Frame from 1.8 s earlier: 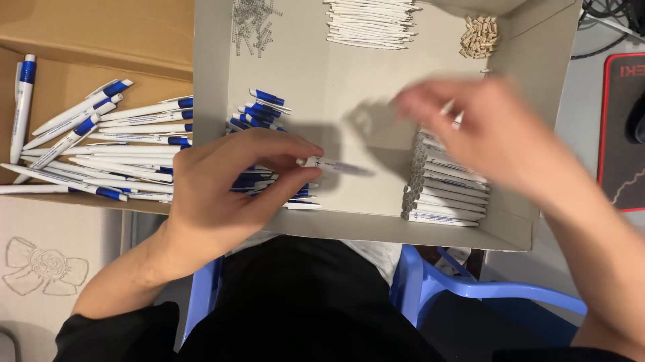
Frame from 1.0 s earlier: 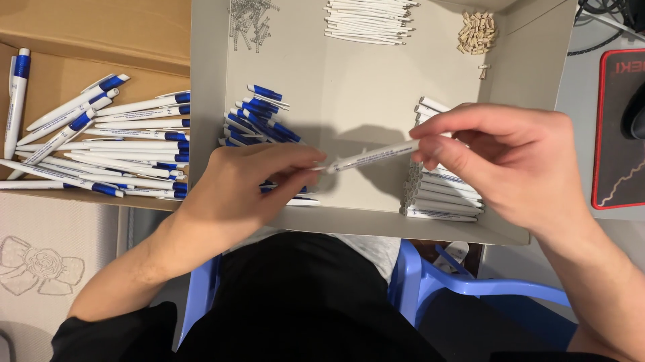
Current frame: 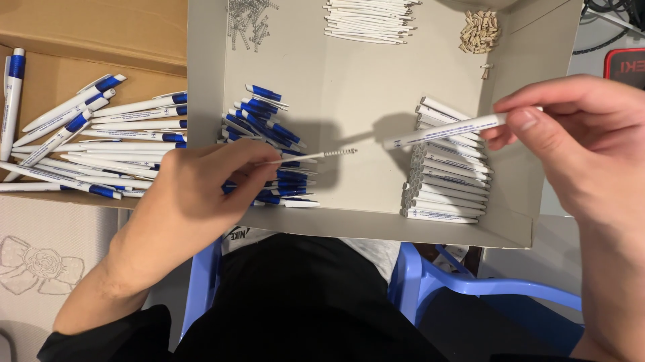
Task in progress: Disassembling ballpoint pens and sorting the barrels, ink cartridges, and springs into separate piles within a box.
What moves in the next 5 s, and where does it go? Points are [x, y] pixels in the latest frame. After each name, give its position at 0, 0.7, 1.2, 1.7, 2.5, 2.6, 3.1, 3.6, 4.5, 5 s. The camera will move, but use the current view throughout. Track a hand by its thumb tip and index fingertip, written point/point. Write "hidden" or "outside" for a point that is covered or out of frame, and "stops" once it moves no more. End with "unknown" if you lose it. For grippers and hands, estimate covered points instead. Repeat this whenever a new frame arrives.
white pen barrel: [459, 128] [451, 179] [445, 185] [446, 186] hidden hidden hidden hidden hidden hidden
thin white ink cartridge: [300, 158] [296, 154] [299, 165] [300, 166] [337, 187] [335, 187] [329, 169] [361, 177] [350, 46] [348, 33]
small metal spring: [339, 153] [335, 149] [337, 163] [337, 167] [377, 195] [374, 197] hidden hidden hidden hidden
left hand: [270, 169]/[275, 165] [265, 164]/[267, 160] [265, 166]/[265, 170] [263, 168]/[265, 170] [303, 183]/[299, 189] [302, 181]/[302, 187] [293, 171]/[288, 175] [333, 189]/[341, 166] unknown
right hand: [509, 111]/[503, 103] [487, 175]/[480, 170] [489, 178]/[490, 180] [530, 181]/[511, 200] [401, 190]/[394, 197] [393, 200]/[392, 203] [420, 205]/[424, 197] [374, 200]/[380, 191] [388, 88]/[383, 61] [382, 37]/[386, 36]

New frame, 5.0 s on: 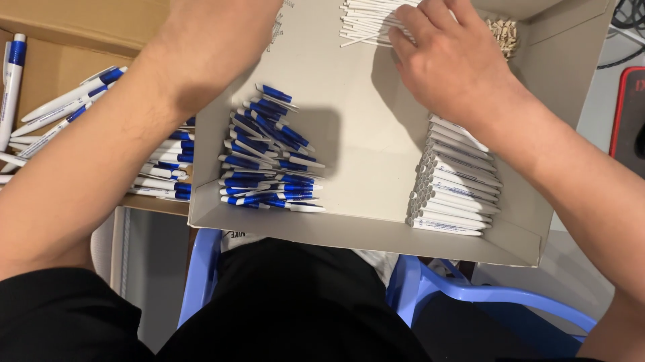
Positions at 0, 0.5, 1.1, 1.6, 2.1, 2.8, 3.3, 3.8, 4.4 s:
white pen barrel: [63, 101] [72, 94] [80, 88] [78, 86] [173, 116] [398, 189] [388, 189] [393, 193] [395, 193]
blue pen top with clip: [112, 75] [111, 75] [110, 75] [108, 73] [175, 107] [322, 180] [328, 178] [330, 180] [334, 180]
right hand: [402, 42]/[406, 40] [398, 73]/[396, 55] [389, 73]/[379, 37] [390, 101]/[387, 72] [427, 179]/[424, 149] [424, 186]/[424, 177] [436, 179]/[424, 209] [447, 179]/[430, 229] [448, 186]/[436, 225]

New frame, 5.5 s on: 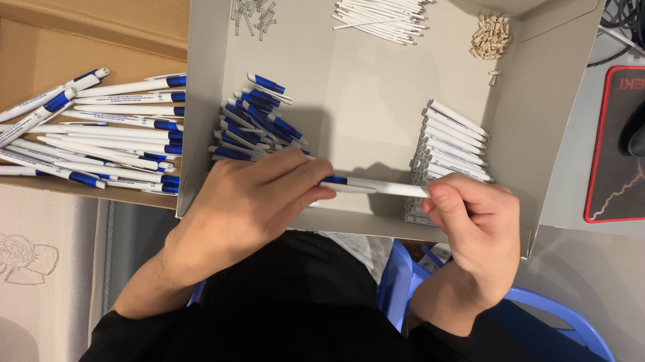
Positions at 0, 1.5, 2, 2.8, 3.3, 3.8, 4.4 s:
blue pen top with clip: [333, 180] [325, 181] stops
right hand: [433, 183]/[427, 211] [430, 182]/[424, 201] [425, 183]/[420, 201] [422, 185]/[418, 203] [424, 182]/[415, 214] [433, 179]/[410, 208] [429, 179]/[409, 212]

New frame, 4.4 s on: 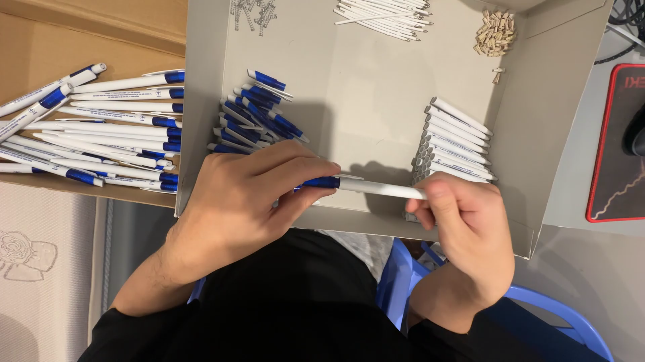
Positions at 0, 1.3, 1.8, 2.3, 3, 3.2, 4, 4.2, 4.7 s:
white pen barrel: [386, 189] [387, 192] [388, 193] [394, 193] [401, 185] [401, 185] [390, 194] [402, 189] [442, 181]
blue pen top with clip: [321, 182] [323, 184] [324, 184] [327, 181] [319, 168] [312, 167] [300, 188] [295, 193] [246, 186]
thin white ink cartridge: hidden hidden hidden hidden [352, 178] [351, 178] [337, 191] [343, 189] [349, 177]
small beige click plunger: hidden hidden hidden hidden hidden hidden [298, 185] [293, 190] [244, 182]
left hand: [326, 182]/[333, 169] [327, 185]/[334, 170] [327, 184]/[335, 170] [325, 183]/[332, 168] [321, 174]/[322, 156] [313, 177]/[315, 156] [325, 196]/[321, 188] [317, 190]/[308, 190] [292, 175]/[258, 191]
right hand: [432, 179]/[411, 211] [418, 188]/[408, 211] [416, 187]/[404, 208] [404, 197]/[397, 183] [411, 190]/[405, 182] [410, 189]/[403, 182] [398, 200]/[397, 188] [411, 197]/[410, 180] [456, 185]/[450, 179]

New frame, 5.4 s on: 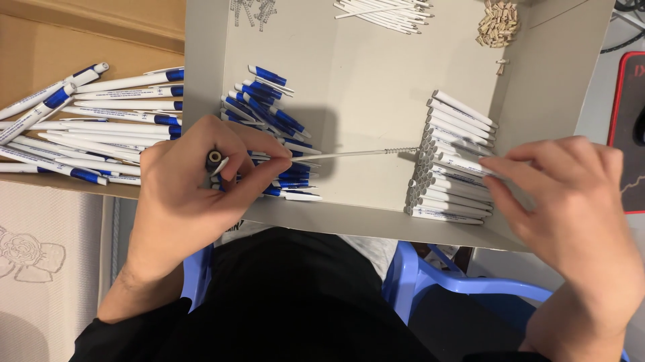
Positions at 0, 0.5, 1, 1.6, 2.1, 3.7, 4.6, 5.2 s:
blue pen top with clip: [216, 160] [221, 161] [223, 163] [231, 170] [219, 158] [225, 154] [253, 155] [360, 183]
thin white ink cartridge: [348, 155] [349, 156] [352, 158] [349, 168] [338, 149] [351, 94] hidden hidden
small metal spring: [400, 151] [400, 153] [400, 155] [396, 171] [411, 115] hidden hidden hidden
small beige click plunger: [215, 156] [220, 157] [222, 160] [230, 167] [218, 155] [224, 151] [251, 153] hidden
left hand: [281, 160]/[228, 176] [283, 162]/[229, 179] [284, 165]/[232, 180] [286, 168]/[237, 181] [280, 157]/[232, 169] [291, 162]/[237, 162] [270, 164]/[251, 144] [349, 185]/[360, 173]
right hand: [491, 175]/[486, 162] [486, 180]/[482, 170] [487, 172]/[485, 169] [419, 169]/[411, 176] [428, 120]/[423, 116] [367, 95]/[366, 94] unknown

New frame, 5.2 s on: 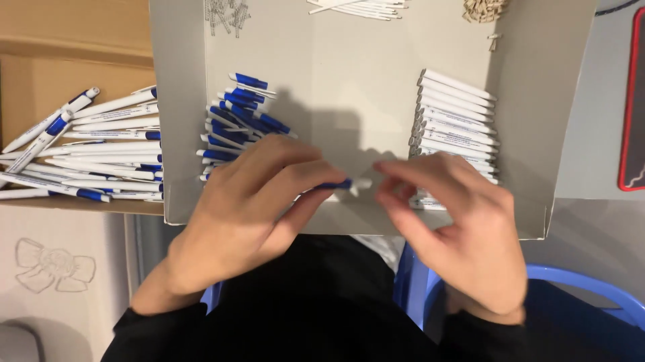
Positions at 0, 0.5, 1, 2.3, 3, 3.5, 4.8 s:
blue pen top with clip: [335, 184] [349, 186] [346, 183] [342, 189] [338, 187] [273, 145] [283, 153]
left hand: [325, 186]/[332, 174] [337, 182]/[341, 175] [343, 192]/[345, 168] [334, 187]/[352, 166] [333, 181]/[345, 168] [261, 145]/[269, 134] [216, 175]/[214, 165]
right hand: [385, 190]/[379, 172] [371, 191]/[371, 169] [363, 192]/[362, 182] [357, 191]/[366, 187] [358, 191]/[364, 187] [360, 186]/[366, 183] [370, 187]/[362, 185]

